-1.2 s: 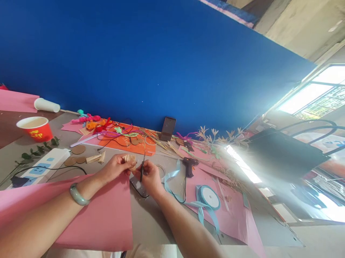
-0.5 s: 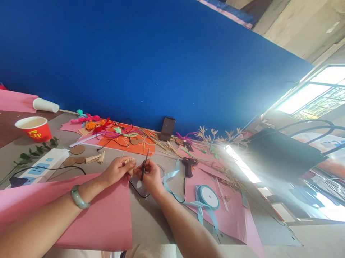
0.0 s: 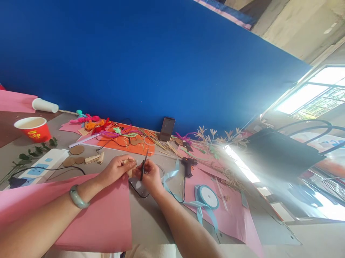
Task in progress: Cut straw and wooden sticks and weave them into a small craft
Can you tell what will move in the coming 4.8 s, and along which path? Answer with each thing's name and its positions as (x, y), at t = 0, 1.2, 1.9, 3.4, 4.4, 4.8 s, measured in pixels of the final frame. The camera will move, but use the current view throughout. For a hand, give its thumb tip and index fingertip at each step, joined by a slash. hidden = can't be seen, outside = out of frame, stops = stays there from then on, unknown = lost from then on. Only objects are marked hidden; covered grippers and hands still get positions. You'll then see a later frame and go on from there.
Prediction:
black-handled scissors: (144, 165) (154, 159) (155, 160) (150, 162) (152, 161) (149, 163)
small woven wooden stick panel: (128, 163) (137, 161) (142, 160) (135, 163) stops
left hand: (136, 163)/(135, 167) (133, 160)/(130, 161) (132, 161)/(132, 158) (135, 166)/(132, 166) (134, 163)/(128, 165) (136, 169)/(137, 160)
right hand: (134, 171)/(141, 169) (144, 163)/(150, 162) (145, 163)/(150, 163) (141, 164)/(147, 165) (143, 163)/(149, 163) (140, 166)/(146, 165)

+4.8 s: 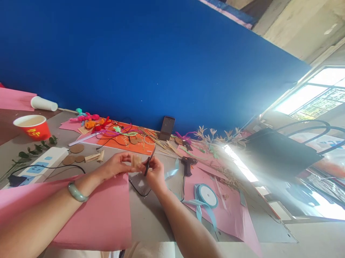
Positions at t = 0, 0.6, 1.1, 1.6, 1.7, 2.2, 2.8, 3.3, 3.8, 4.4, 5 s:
left hand: (136, 168)/(137, 159) (134, 163)/(133, 157) (134, 164)/(129, 165) (137, 171)/(135, 170) (135, 168)/(132, 168) unknown

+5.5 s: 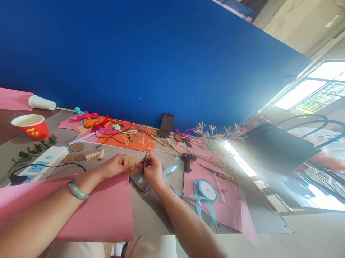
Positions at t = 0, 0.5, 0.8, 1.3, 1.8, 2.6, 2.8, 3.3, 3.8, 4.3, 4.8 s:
black-handled scissors: (145, 160) (144, 161) (146, 160) (149, 158) (148, 156) (138, 167) (139, 166) (138, 163) (136, 171) (136, 162) (136, 165)
small woven wooden stick panel: (131, 162) (130, 161) (131, 160) (131, 155) (123, 144) (123, 143) (124, 143) (121, 141) (131, 160) (126, 151) (122, 139)
left hand: (137, 169)/(139, 167) (137, 169)/(138, 167) (138, 167)/(137, 166) (137, 160)/(135, 162) (127, 148)/(126, 150) (127, 146)/(127, 147) (128, 148)/(128, 147) (125, 146)/(124, 144) (134, 164)/(132, 166) (130, 154)/(129, 155) (124, 143)/(125, 142)
right hand: (136, 164)/(144, 165) (137, 164)/(144, 164) (137, 163)/(144, 163) (139, 161)/(145, 161) (138, 159)/(144, 160) (131, 171)/(138, 172) (132, 169)/(139, 171) (134, 166)/(140, 171) (128, 171)/(136, 172) (133, 164)/(138, 167) (130, 168)/(136, 167)

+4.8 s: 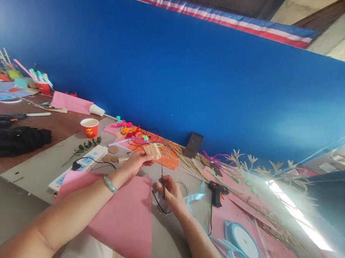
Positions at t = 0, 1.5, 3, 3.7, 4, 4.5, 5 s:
small woven wooden stick panel: (153, 151) (154, 158) (154, 158) (154, 161) (154, 162) (155, 165) (154, 168)
left hand: (155, 156)/(154, 155) (155, 166)/(156, 168) (157, 165)/(156, 165) (158, 168)/(157, 169) (158, 169)/(157, 170) (157, 172)/(156, 173) (157, 173)/(155, 173)
right hand: (157, 182)/(161, 183) (156, 183)/(162, 187) (157, 183)/(163, 190) (156, 182)/(163, 190) (156, 182)/(164, 190) (155, 181)/(162, 191) (155, 181)/(160, 191)

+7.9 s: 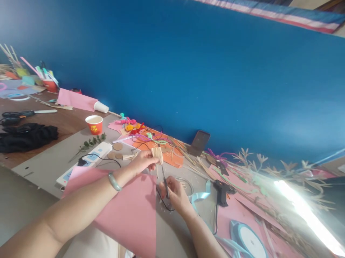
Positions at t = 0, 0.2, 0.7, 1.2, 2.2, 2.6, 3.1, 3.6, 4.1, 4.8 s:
small woven wooden stick panel: (157, 154) (158, 154) (157, 155) (157, 156) (159, 164) (155, 153) (157, 155) (158, 157) (158, 157) (161, 163)
left hand: (160, 160)/(159, 160) (160, 160)/(160, 160) (160, 162)/(160, 162) (160, 161)/(160, 161) (162, 169)/(161, 171) (159, 158)/(157, 159) (160, 161)/(158, 160) (159, 163)/(158, 163) (160, 163)/(159, 163) (162, 169)/(161, 169)

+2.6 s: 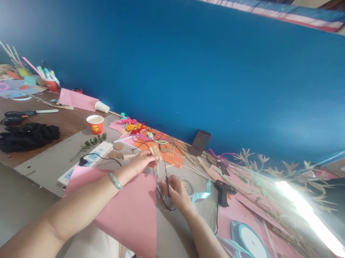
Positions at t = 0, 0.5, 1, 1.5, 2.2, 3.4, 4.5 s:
small woven wooden stick panel: (155, 153) (158, 155) (159, 156) (159, 157) (161, 163) (158, 153) (162, 164)
left hand: (159, 158)/(158, 158) (160, 161)/(158, 160) (160, 163)/(159, 163) (161, 163)/(160, 163) (163, 168)/(162, 169) (159, 157)/(157, 159) (162, 162)/(160, 163)

